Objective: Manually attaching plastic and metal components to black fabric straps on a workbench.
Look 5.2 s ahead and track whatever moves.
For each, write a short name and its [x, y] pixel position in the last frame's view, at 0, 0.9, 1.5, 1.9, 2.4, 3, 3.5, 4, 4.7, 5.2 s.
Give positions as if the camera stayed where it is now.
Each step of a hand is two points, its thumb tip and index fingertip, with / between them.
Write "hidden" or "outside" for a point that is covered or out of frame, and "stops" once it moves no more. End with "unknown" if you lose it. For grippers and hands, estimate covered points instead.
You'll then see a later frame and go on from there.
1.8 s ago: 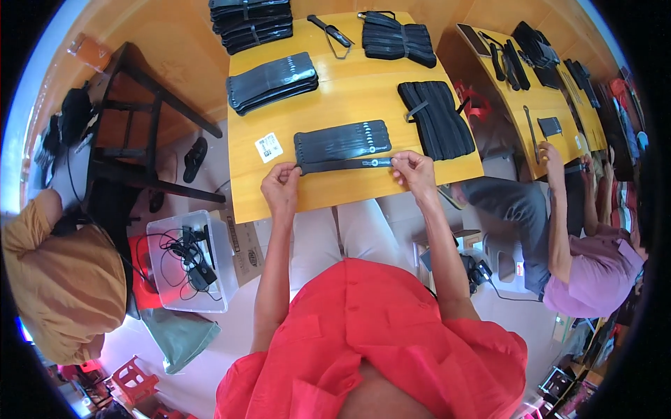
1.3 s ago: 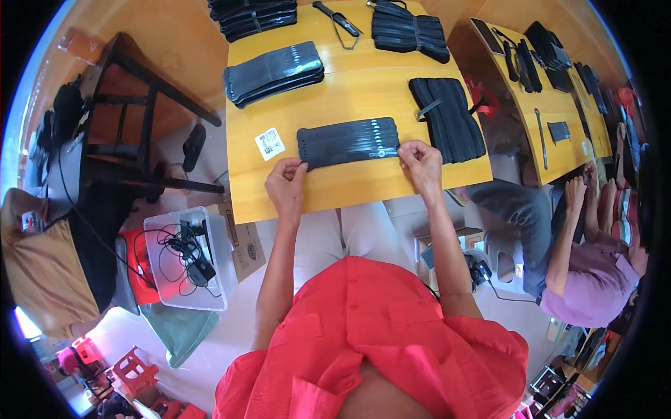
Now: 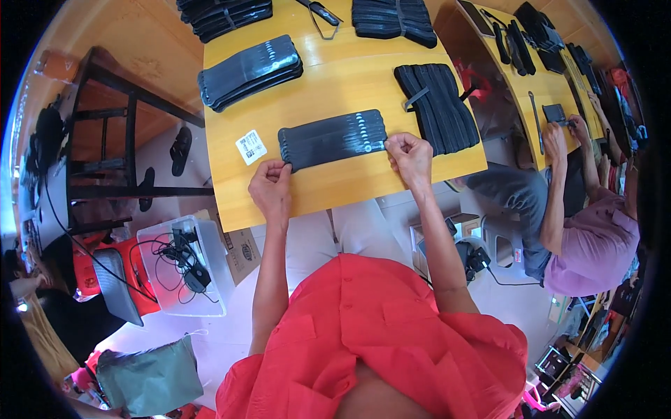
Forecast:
sheet of overlapped black straps: [332, 137] [332, 137] [332, 137] [332, 137] [332, 137] [332, 137] [339, 136] [337, 136] [365, 143] [347, 196]
left hand: [287, 165]/[283, 164] [287, 165]/[283, 165] [284, 164]/[280, 166] [311, 144]/[284, 119] [338, 159]/[309, 121] [260, 138]/[260, 138] [283, 121]/[271, 140] [279, 122]/[273, 134] [337, 127]/[328, 136] [264, 178]/[250, 207]
right hand: [387, 141]/[387, 145] [386, 140]/[387, 142] [387, 138]/[387, 140] [332, 142]/[339, 114] [346, 140]/[354, 112] [386, 122]/[391, 107] [398, 120]/[389, 115] [394, 120]/[384, 119] [408, 120]/[398, 110] [404, 120]/[381, 123]

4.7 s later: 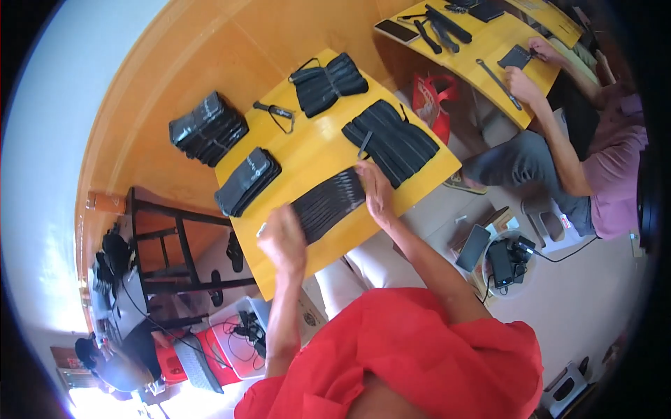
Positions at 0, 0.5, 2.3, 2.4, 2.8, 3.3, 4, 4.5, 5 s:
sheet of overlapped black straps: [327, 204] [301, 250] [258, 195] [253, 190] [247, 169] [248, 173] stops
left hand: [287, 206]/[287, 213] [251, 251]/[248, 270] [240, 220]/[238, 220] [235, 213]/[234, 212] [226, 189]/[221, 188] [228, 193]/[219, 191] [249, 174]/[238, 163] [245, 175]/[232, 164] [210, 316]/[223, 305]
right hand: [371, 165]/[363, 160] [363, 168]/[350, 179] [283, 161]/[283, 163] [279, 155]/[279, 156] [267, 137]/[269, 132] [272, 142]/[275, 133] [255, 171]/[247, 157] [252, 172]/[245, 155] [401, 149]/[406, 147]

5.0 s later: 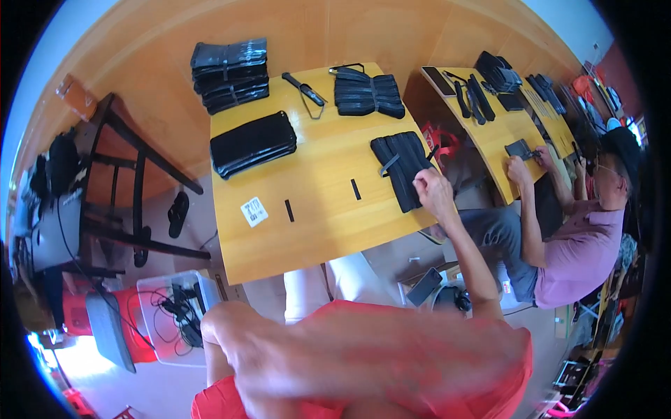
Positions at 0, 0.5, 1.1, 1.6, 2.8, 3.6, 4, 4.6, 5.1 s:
thin stack of black straps: hidden hidden hidden [425, 171] [434, 170] [467, 99] [441, 119] [267, 240] [277, 249]
left hand: [291, 309]/[308, 293] [244, 416]/[316, 357] [343, 250]/[347, 204] [419, 219]/[423, 188] [432, 217]/[433, 186] [439, 218]/[442, 190] [424, 220]/[420, 197] [296, 270]/[307, 258] [308, 272]/[312, 255]
right hand: [418, 182]/[423, 182] [404, 205]/[411, 198] [455, 182]/[457, 179] [437, 185]/[441, 182] [442, 173]/[442, 180] [483, 124]/[481, 120] [468, 156]/[457, 145] [328, 262]/[325, 272] [342, 285]/[336, 280]

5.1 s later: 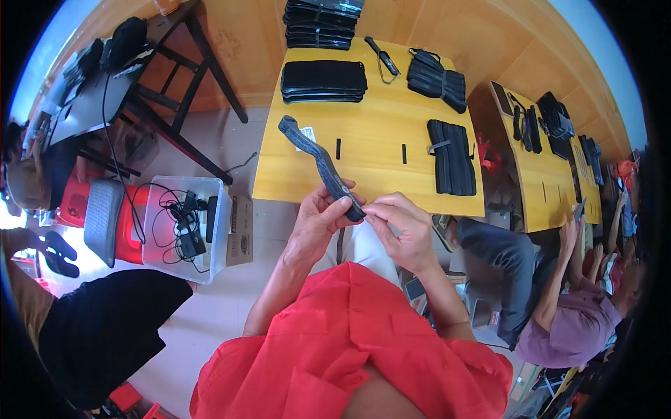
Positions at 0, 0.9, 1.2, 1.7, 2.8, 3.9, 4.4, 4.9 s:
thin stack of black straps: [323, 161] [326, 159] [330, 157] [341, 161] [386, 205] [289, 154] stops
black strap with white logo: hidden hidden hidden hidden [413, 177] [450, 171] [436, 167] [377, 210]
left hand: [343, 195]/[351, 183] [355, 199]/[355, 185] [360, 199]/[360, 186] [362, 200]/[365, 189] [358, 246]/[373, 243] [289, 186]/[280, 178] [278, 185]/[273, 179] [374, 190]/[379, 175]
right hand: [372, 217]/[370, 208] [377, 213]/[375, 205] [381, 210]/[379, 205] [377, 221]/[376, 209] [443, 148]/[441, 147] [506, 159]/[504, 151] [486, 156]/[483, 149] [412, 191]/[408, 184]

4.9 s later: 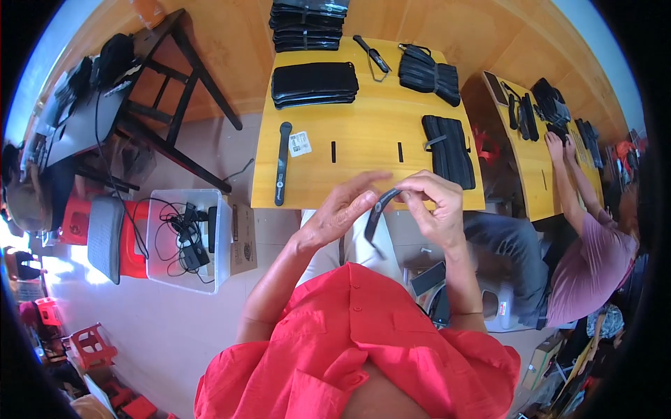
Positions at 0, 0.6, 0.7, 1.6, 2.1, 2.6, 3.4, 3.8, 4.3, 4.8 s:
black strap with white logo: [375, 213] [379, 209] [369, 192] [361, 143] stops
left hand: [372, 193]/[376, 177] [374, 212]/[373, 212] [349, 196]/[349, 196] [336, 141]/[334, 142] [327, 138]/[325, 138] [331, 141]/[327, 139] [328, 140]/[320, 138] [328, 141]/[324, 140] [360, 159]/[354, 135] [355, 167]/[350, 141]
right hand: [410, 192]/[405, 185] [413, 199]/[410, 196] [415, 183]/[412, 183] [404, 145]/[405, 146] [398, 137]/[398, 139] [401, 143]/[403, 144] [399, 144]/[403, 143] [400, 143]/[402, 143] [372, 156]/[374, 140] [387, 161]/[396, 142]

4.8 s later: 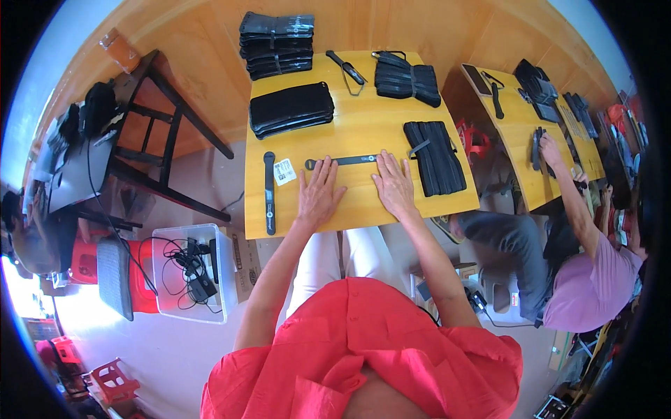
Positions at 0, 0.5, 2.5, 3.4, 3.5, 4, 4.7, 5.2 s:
thin stack of black straps: [269, 192] [269, 192] [276, 186] [298, 192] [299, 192] [289, 205] [283, 206] [296, 197]
left hand: [343, 187]/[334, 162] outside/[452, 360] [279, 217]/[265, 208] [287, 225]/[302, 212] [293, 229]/[304, 215] [305, 235]/[305, 223] [307, 232]/[305, 221] [317, 228]/[313, 209]
right hand: [374, 176]/[380, 156] [389, 172]/[395, 159] [521, 400]/[546, 375] [311, 253]/[305, 236] [314, 252]/[311, 235] [326, 248]/[320, 237] [332, 241]/[322, 234] [334, 231]/[331, 229]

